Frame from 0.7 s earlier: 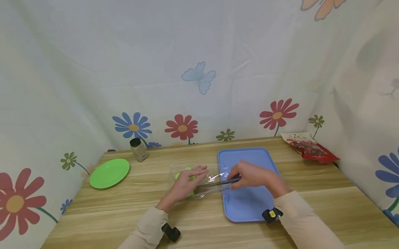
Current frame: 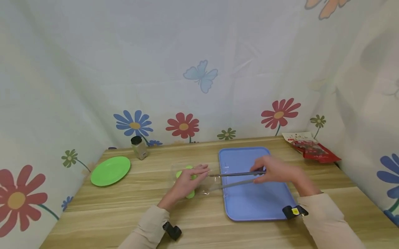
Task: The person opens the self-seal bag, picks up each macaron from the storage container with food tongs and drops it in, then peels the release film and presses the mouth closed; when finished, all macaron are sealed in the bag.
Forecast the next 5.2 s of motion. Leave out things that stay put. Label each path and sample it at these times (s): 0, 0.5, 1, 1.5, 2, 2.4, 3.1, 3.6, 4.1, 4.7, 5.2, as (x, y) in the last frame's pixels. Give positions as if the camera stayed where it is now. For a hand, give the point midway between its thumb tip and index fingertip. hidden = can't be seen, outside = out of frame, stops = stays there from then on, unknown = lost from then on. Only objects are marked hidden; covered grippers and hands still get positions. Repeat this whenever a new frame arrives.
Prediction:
metal food tongs: (237, 178) (281, 149) (294, 150) (290, 165) stops
clear self-seal bag: (199, 180) (199, 180) (199, 179) (199, 180) (198, 180) (198, 179) (198, 180) (199, 181) (198, 182) (195, 214) (195, 211)
green macaron: (190, 194) (190, 194) (190, 194) (190, 194) (190, 194) (190, 194) (190, 194) (190, 194) (190, 194) (211, 221) (210, 217)
left hand: (205, 170) (205, 170) (205, 170) (204, 169) (205, 170) (204, 169) (204, 169) (203, 155) (192, 170) (174, 203) (172, 195)
right hand: (247, 178) (284, 155) (294, 158) (286, 173) unknown

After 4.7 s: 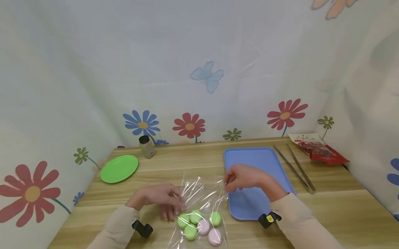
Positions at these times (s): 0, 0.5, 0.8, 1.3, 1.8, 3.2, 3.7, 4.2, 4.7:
left hand: (180, 201) (178, 193) stops
right hand: (221, 187) (218, 181) (220, 180) (190, 165) (171, 176) (171, 178) unknown

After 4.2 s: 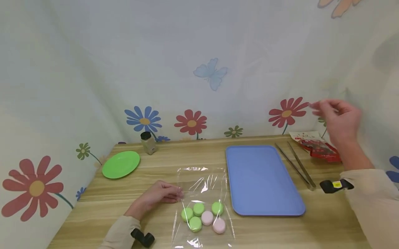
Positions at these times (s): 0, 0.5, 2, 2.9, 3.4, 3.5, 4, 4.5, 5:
thin clear release film strip: hidden (263, 173) (255, 162) stops
left hand: (179, 189) (178, 189) (179, 178) (178, 174) (178, 173) (177, 172) (176, 172) (175, 172) (178, 174)
right hand: (305, 106) (255, 172) (215, 175) (218, 171) stops

